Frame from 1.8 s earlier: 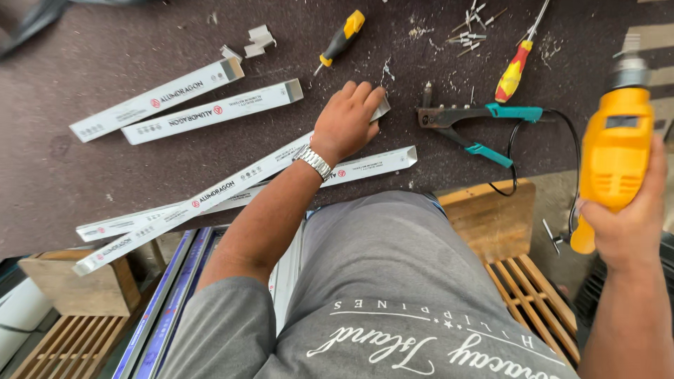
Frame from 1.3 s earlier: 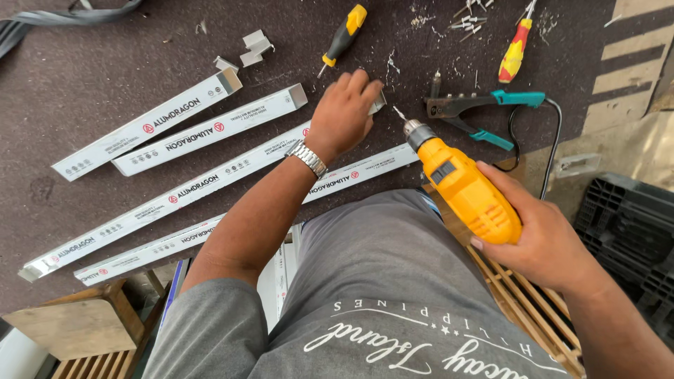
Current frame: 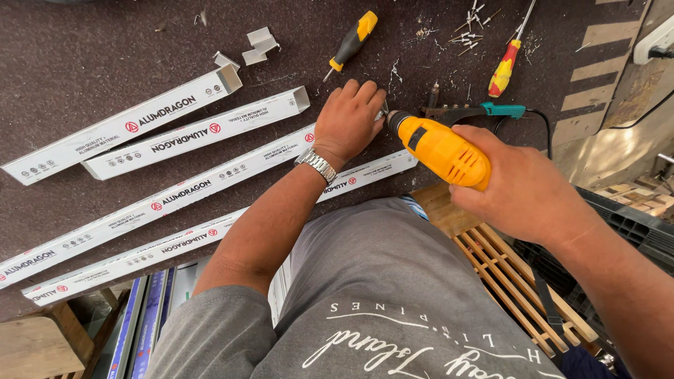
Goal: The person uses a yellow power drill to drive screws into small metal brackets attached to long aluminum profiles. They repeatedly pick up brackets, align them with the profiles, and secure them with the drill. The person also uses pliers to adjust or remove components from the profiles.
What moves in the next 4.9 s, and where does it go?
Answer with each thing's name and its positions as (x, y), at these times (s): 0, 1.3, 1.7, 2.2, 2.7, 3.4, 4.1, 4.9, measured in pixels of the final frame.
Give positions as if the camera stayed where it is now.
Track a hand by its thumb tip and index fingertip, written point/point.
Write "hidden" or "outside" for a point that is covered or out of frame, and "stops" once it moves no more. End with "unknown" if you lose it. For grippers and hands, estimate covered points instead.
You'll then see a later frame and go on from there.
yellow power drill: (442, 152) (435, 154) (494, 167) (564, 104) (563, 69) stops
teal-handled rivet pliers: (471, 113) (471, 113) (471, 113) (471, 113) (471, 113) (548, 122) (507, 150) (473, 147)
long white aluminum profile: (195, 192) (191, 188) (200, 200) (255, 177) stops
left hand: (382, 121)/(383, 95) (380, 117)/(383, 92) (370, 119)/(372, 92) (445, 60)/(446, 41) (465, 41)/(461, 33) outside (460, 116)/(459, 113) (458, 128)/(457, 130)
right hand: (455, 189)/(460, 129) (440, 191)/(449, 125) (524, 222)/(529, 143) (560, 144)/(621, 104) (541, 131)/(592, 93) (545, 144)/(550, 109) (519, 166)/(518, 146) (483, 166)/(479, 153)

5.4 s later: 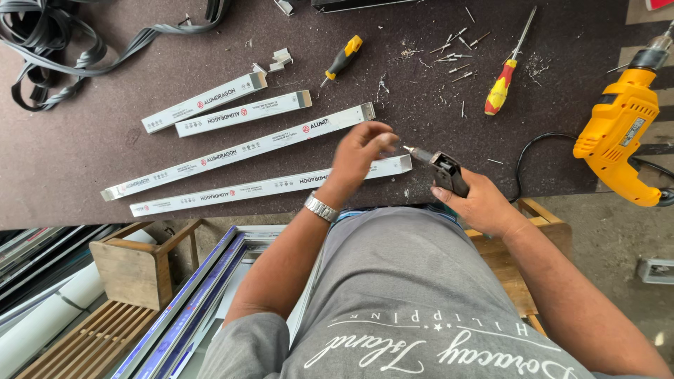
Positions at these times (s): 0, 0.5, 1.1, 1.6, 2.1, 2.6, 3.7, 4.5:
yellow power drill: (621, 126) (621, 126) (621, 126) (621, 126) (621, 126) (621, 126) (621, 126) (575, 102)
teal-handled rivet pliers: (450, 177) (443, 166) (411, 154) (408, 152) (406, 148) (405, 144) (388, 144) (420, 154)
long white aluminum profile: (242, 152) (229, 152) (201, 161) (200, 159) (198, 156) (195, 156) (191, 133) (246, 141)
small metal rivet: (406, 148) (412, 120) hidden hidden hidden hidden hidden hidden
left hand: (385, 139)/(382, 130) (348, 130)/(340, 116) (356, 120)/(345, 120) (354, 120)/(343, 119) (353, 120)/(343, 120) (352, 121)/(342, 120) (352, 121)/(338, 117) (350, 119)/(351, 99)
right hand: (434, 192)/(441, 187) (426, 173)/(431, 163) (395, 148)/(402, 152) (393, 144)/(397, 147) (390, 141)/(402, 145) (393, 144)/(405, 147) (389, 155)/(403, 147) (529, 139)/(622, 92)

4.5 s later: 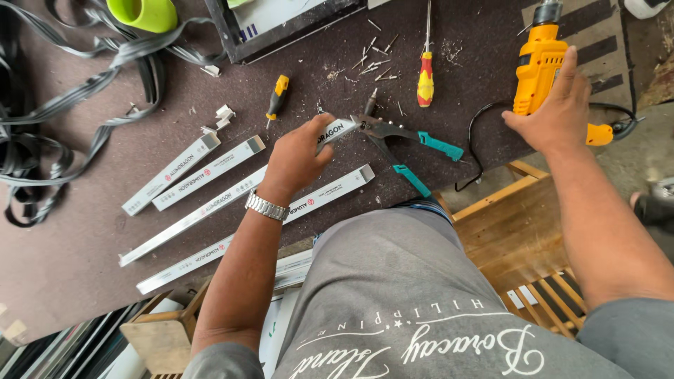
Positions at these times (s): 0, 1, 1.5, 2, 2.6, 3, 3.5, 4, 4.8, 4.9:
yellow power drill: (542, 74) (483, 168) (478, 165) (462, 164) (511, 143) (517, 150) (547, 98) (533, 63) stops
teal-handled rivet pliers: (400, 145) (400, 145) (400, 145) (400, 145) (400, 145) (400, 145) (400, 145) (400, 145) (356, 144) (352, 144)
long white aluminum profile: (238, 192) (383, 41) (385, 48) (374, 67) (285, 213) (299, 199) (308, 200) (304, 220) (289, 207) (287, 206)
left hand: (330, 147)/(326, 129) (410, 42)/(371, 41) (407, 59)/(371, 50) (389, 77)/(363, 68) (388, 92)/(365, 86) (396, 92)/(370, 87) (333, 120)/(309, 125) (322, 137)/(307, 146) (312, 131)/(308, 150) (311, 131)/(306, 149)
right hand: (508, 119)/(575, 52) (520, 229)/(545, 143) (509, 224)/(532, 142) (484, 222)/(505, 145) (572, 180)/(529, 117) (577, 180)/(529, 124) (508, 147)/(574, 92) (394, 168)/(407, 115) (350, 164)/(358, 153) (346, 164)/(355, 152)

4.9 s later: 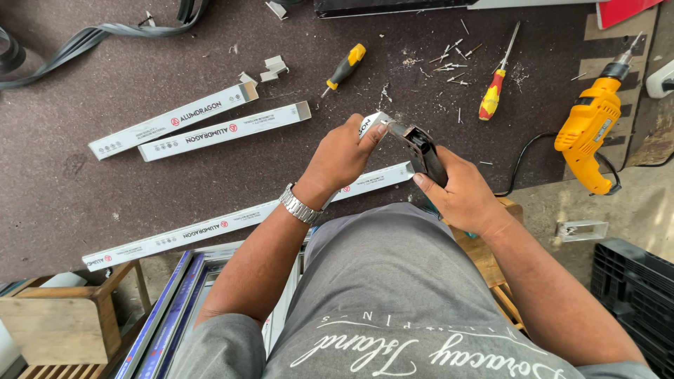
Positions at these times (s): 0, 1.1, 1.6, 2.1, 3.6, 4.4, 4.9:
teal-handled rivet pliers: (427, 156) (407, 157) (407, 159) (415, 165) (399, 175) (422, 149) (488, 150)
long white aluminum profile: (326, 202) (290, 229) (264, 243) (266, 216) (340, 129) (301, 208) (342, 203)
left hand: (382, 127)/(360, 143) (352, 144)/(347, 99) (351, 142)/(349, 86) (348, 140)/(357, 75) (357, 142)/(360, 88) (373, 111)/(384, 80) (417, 128)/(439, 99)
right hand: (416, 176)/(422, 164) (397, 173)/(410, 155) (401, 173)/(411, 144) (402, 177)/(417, 146) (396, 204)/(407, 165) (417, 165)/(424, 148) (441, 154)/(463, 129)

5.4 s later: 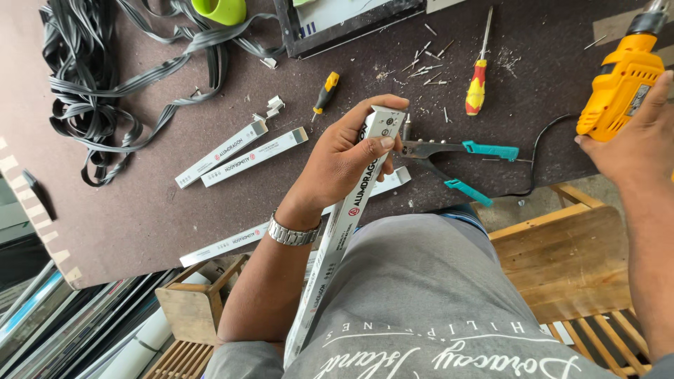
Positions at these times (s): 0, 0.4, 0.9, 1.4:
yellow power drill: (623, 89) (637, 106) (534, 227) (518, 228)
long white aluminum profile: (337, 234) (353, 214) (364, 221) (373, 231)
left hand: (393, 139)/(404, 103) (376, 109)/(374, 69) (391, 111)/(381, 59) (406, 117)/(394, 64)
right hand: (584, 139)/outside (589, 162)/(670, 104) (561, 280)/(559, 182) (536, 277)/(542, 186)

